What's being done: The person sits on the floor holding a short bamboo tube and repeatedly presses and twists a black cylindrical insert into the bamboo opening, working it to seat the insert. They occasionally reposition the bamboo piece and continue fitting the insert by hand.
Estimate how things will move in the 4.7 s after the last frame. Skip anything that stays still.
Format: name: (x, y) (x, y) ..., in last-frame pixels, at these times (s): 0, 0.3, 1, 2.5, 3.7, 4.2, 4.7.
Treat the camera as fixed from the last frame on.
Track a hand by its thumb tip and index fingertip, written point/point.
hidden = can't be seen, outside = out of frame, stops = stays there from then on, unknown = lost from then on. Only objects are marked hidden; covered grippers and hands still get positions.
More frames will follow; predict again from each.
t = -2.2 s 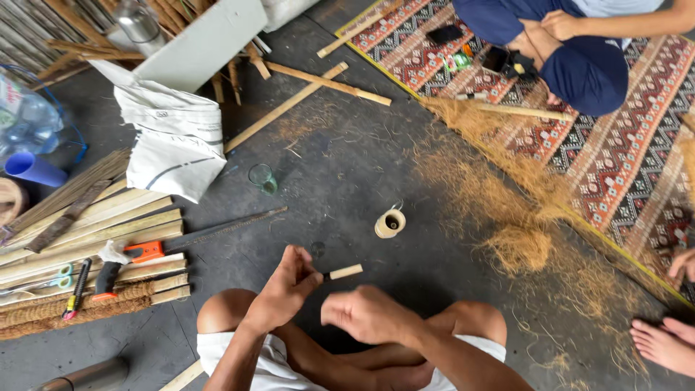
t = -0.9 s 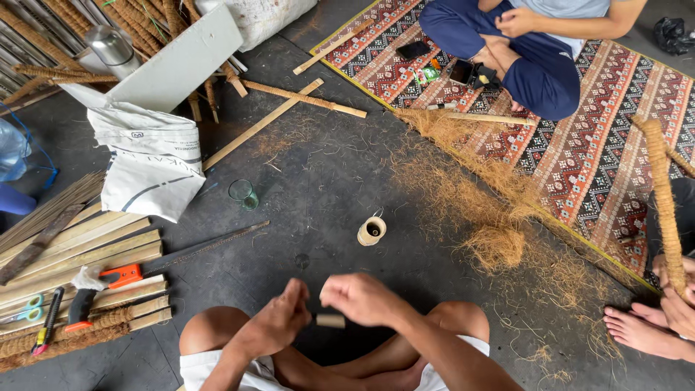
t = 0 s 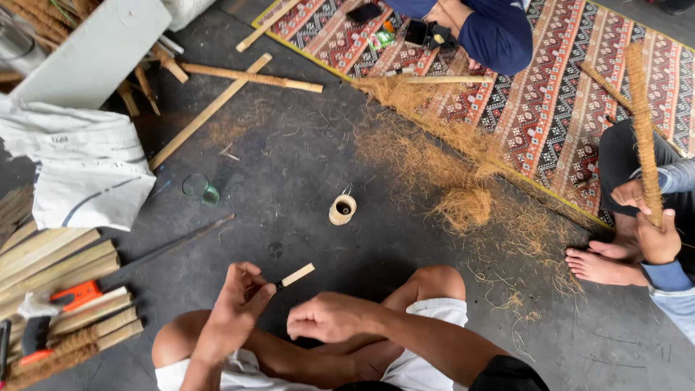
short bamboo stick with black band: (292, 277) (299, 281) hidden (301, 214) (285, 249) (318, 310) (296, 266)
left hand: (275, 296)/(266, 279) (275, 291)/(265, 275) (198, 183)/(208, 188) (276, 239)/(290, 224) (266, 269)/(263, 264) (288, 305)/(289, 301) (272, 286)/(272, 283)
right hand: (294, 311)/(297, 317) (292, 304)/(295, 306) (310, 213)/(300, 223) (316, 228)/(309, 238) (299, 282)/(300, 281) (301, 280)/(302, 286) (300, 289)/(300, 293)

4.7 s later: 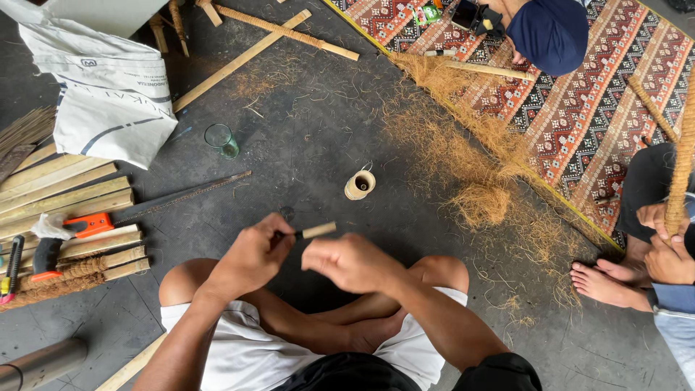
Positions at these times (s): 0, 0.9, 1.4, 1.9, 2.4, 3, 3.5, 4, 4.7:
short bamboo stick with black band: (314, 231) (318, 268) (311, 230) (322, 283) (306, 226) (308, 259) (290, 244) (250, 178) (303, 208)
left hand: (288, 246)/(288, 243) (296, 262)/(296, 260) (289, 244)/(287, 241) (296, 270)/(297, 268) (283, 239)/(282, 236) (285, 258)/(284, 255) (278, 249)/(279, 244) (242, 202)/(252, 191) (274, 233)/(269, 225)
right hand: (314, 254)/(313, 258) (312, 247)/(311, 254) (310, 263)/(310, 269) (313, 256)/(313, 262) (310, 255)/(313, 262) (309, 237)/(311, 247) (301, 248)/(305, 252) (327, 237)/(320, 246) (310, 258)/(309, 261)

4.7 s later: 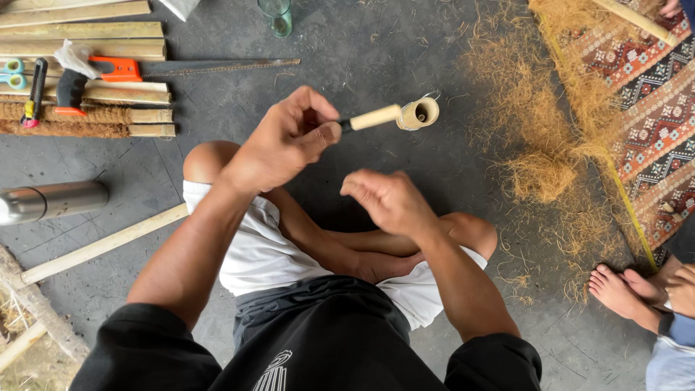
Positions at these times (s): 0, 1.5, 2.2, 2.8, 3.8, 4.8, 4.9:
short bamboo stick with black band: (368, 119) (375, 176) (374, 191) (363, 144) (368, 150) (368, 149) (368, 196)
left hand: (327, 138)/(323, 128) (341, 173)/(341, 172) (343, 180)/(342, 175) (332, 154)/(326, 153) (336, 158)/(331, 158) (336, 159)/(331, 158) (342, 181)/(337, 181)

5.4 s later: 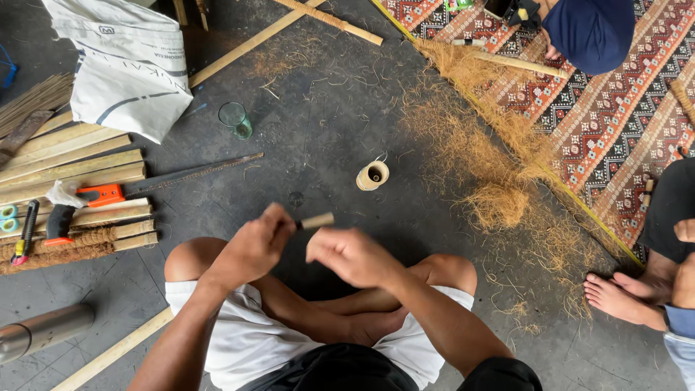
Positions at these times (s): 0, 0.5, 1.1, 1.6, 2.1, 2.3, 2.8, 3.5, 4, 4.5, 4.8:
short bamboo stick with black band: (313, 223) (326, 258) (323, 226) (321, 250) (320, 219) (312, 239) (321, 219) (324, 225) (318, 262) (328, 236) (319, 228)
left hand: (288, 233)/(285, 231) (300, 247)/(297, 250) (293, 237)/(291, 239) (296, 250)/(292, 248) (292, 233)/(289, 235) (294, 243)/(290, 241) (290, 229)/(284, 227) (292, 235)/(285, 233) (297, 254)/(292, 253) (296, 247)/(291, 247) (291, 241)/(286, 241)
right hand: (316, 247)/(317, 255) (316, 244)/(317, 253) (314, 254)/(313, 261) (319, 241)/(319, 250) (314, 254)/(313, 262) (316, 239)/(316, 247) (316, 243)/(314, 251) (315, 247)/(313, 254) (315, 243)/(314, 250) (315, 261)/(315, 267) (313, 262)/(313, 267)

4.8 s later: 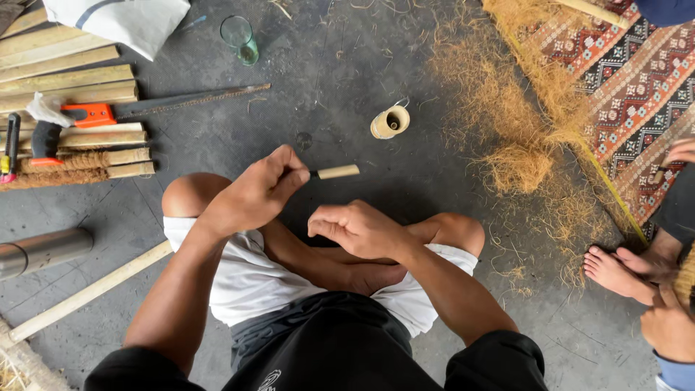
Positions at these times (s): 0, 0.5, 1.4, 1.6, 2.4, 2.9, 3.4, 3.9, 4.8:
short bamboo stick with black band: (332, 173) (336, 220) (343, 198) (321, 177) (342, 177) (321, 214) (324, 170) (338, 169) (319, 175)
left hand: (301, 184)/(296, 183) (308, 208)/(303, 207) (308, 197)/(301, 196) (298, 182)/(291, 180) (307, 182)/(300, 187) (300, 199)/(292, 198) (303, 173)/(293, 171) (304, 172)/(298, 174) (303, 177)/(297, 174)
right hand: (324, 208)/(322, 214) (330, 195)/(328, 203) (322, 209)/(320, 214) (330, 195)/(328, 203) (322, 202)/(321, 207) (338, 181)/(335, 187) (337, 183)/(335, 190) (325, 200)/(323, 206) (330, 191)/(328, 200)

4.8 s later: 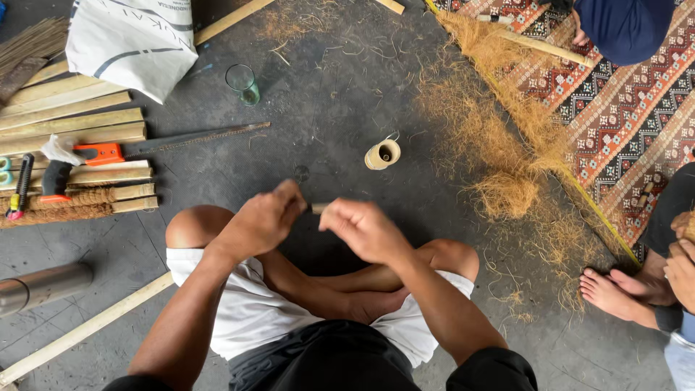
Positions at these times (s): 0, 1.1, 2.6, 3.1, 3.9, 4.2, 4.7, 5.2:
short bamboo stick with black band: (316, 207) (245, 105) (259, 115) (339, 243) (305, 178) (346, 251) (348, 252) (329, 248)
left hand: (301, 209)/(295, 207) (231, 135)/(236, 137) (238, 153)/(246, 139) (309, 241)/(304, 236) (295, 190)/(289, 191) (298, 237)/(298, 232) (308, 234)/(306, 231) (300, 238)/(296, 237)
right hand: (326, 222)/(325, 230) (366, 197)/(361, 209) (383, 183)/(411, 198) (383, 146)/(409, 171) (349, 212)/(381, 226) (349, 206)/(356, 214) (335, 214)/(362, 224) (332, 222)/(339, 228)

